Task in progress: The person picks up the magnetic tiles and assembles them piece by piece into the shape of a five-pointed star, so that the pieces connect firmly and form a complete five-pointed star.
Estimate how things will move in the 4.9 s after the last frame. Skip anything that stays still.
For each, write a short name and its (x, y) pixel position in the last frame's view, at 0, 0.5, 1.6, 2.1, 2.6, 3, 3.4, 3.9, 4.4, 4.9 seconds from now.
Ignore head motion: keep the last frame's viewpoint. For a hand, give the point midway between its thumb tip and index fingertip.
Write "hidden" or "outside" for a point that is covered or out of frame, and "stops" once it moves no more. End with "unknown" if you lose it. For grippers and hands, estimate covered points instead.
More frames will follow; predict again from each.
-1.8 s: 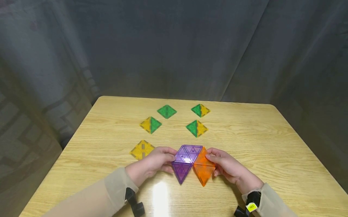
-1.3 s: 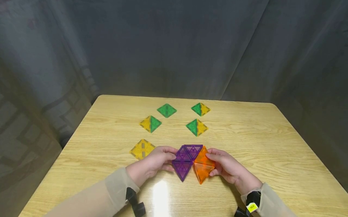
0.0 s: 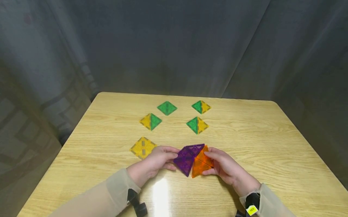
purple and orange magnetic tile assembly: (194, 160) (193, 160) (190, 162) (190, 162) (186, 165) stops
left hand: (181, 156) (181, 156) (178, 155) (176, 156) (160, 139) (128, 133) (125, 143) (125, 144) stops
right hand: (204, 154) (204, 155) (209, 158) (209, 159) (215, 145) (191, 131) (160, 140) (161, 142) (159, 143) (152, 145)

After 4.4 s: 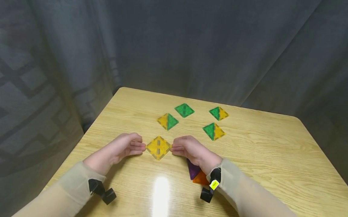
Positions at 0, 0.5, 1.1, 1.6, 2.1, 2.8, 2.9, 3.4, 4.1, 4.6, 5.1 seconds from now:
yellow magnetic tile pair: (159, 148) (158, 150) (159, 147) (166, 145) (171, 145) (202, 142) (205, 141) (205, 137) (202, 143) (198, 149) (198, 151)
left hand: (143, 142) (143, 142) (146, 143) (157, 144) (167, 147) (193, 144) (195, 142) (196, 137) (193, 142) (190, 152) (190, 154)
right hand: (176, 144) (168, 145) (169, 143) (171, 141) (175, 139) (211, 137) (214, 138) (216, 140) (213, 139) (206, 143) (204, 144)

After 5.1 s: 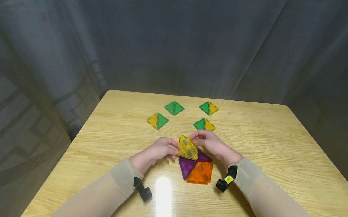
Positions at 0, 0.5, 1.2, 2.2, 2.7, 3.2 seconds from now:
left hand: (181, 152) (181, 155) (182, 154) (183, 150) (186, 142) (167, 125)
right hand: (194, 141) (194, 141) (194, 142) (196, 141) (200, 139) (204, 131)

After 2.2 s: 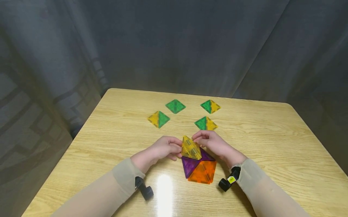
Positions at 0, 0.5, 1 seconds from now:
left hand: (184, 149) (188, 141) (168, 123)
right hand: (197, 140) (202, 138) (205, 129)

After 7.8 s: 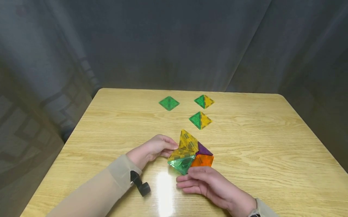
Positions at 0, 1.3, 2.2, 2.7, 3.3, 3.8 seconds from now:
purple and orange magnetic tile assembly: (201, 158) (200, 161) (187, 164) (184, 165) (182, 162) (180, 161)
green and yellow magnetic tile pair: (182, 160) (181, 161) (174, 148) (173, 147) (171, 144) (170, 143)
left hand: (180, 149) (179, 150) (167, 147) (167, 146) (166, 150) (165, 107)
right hand: (187, 176) (219, 152) (211, 165) (208, 165) (207, 159) (228, 121)

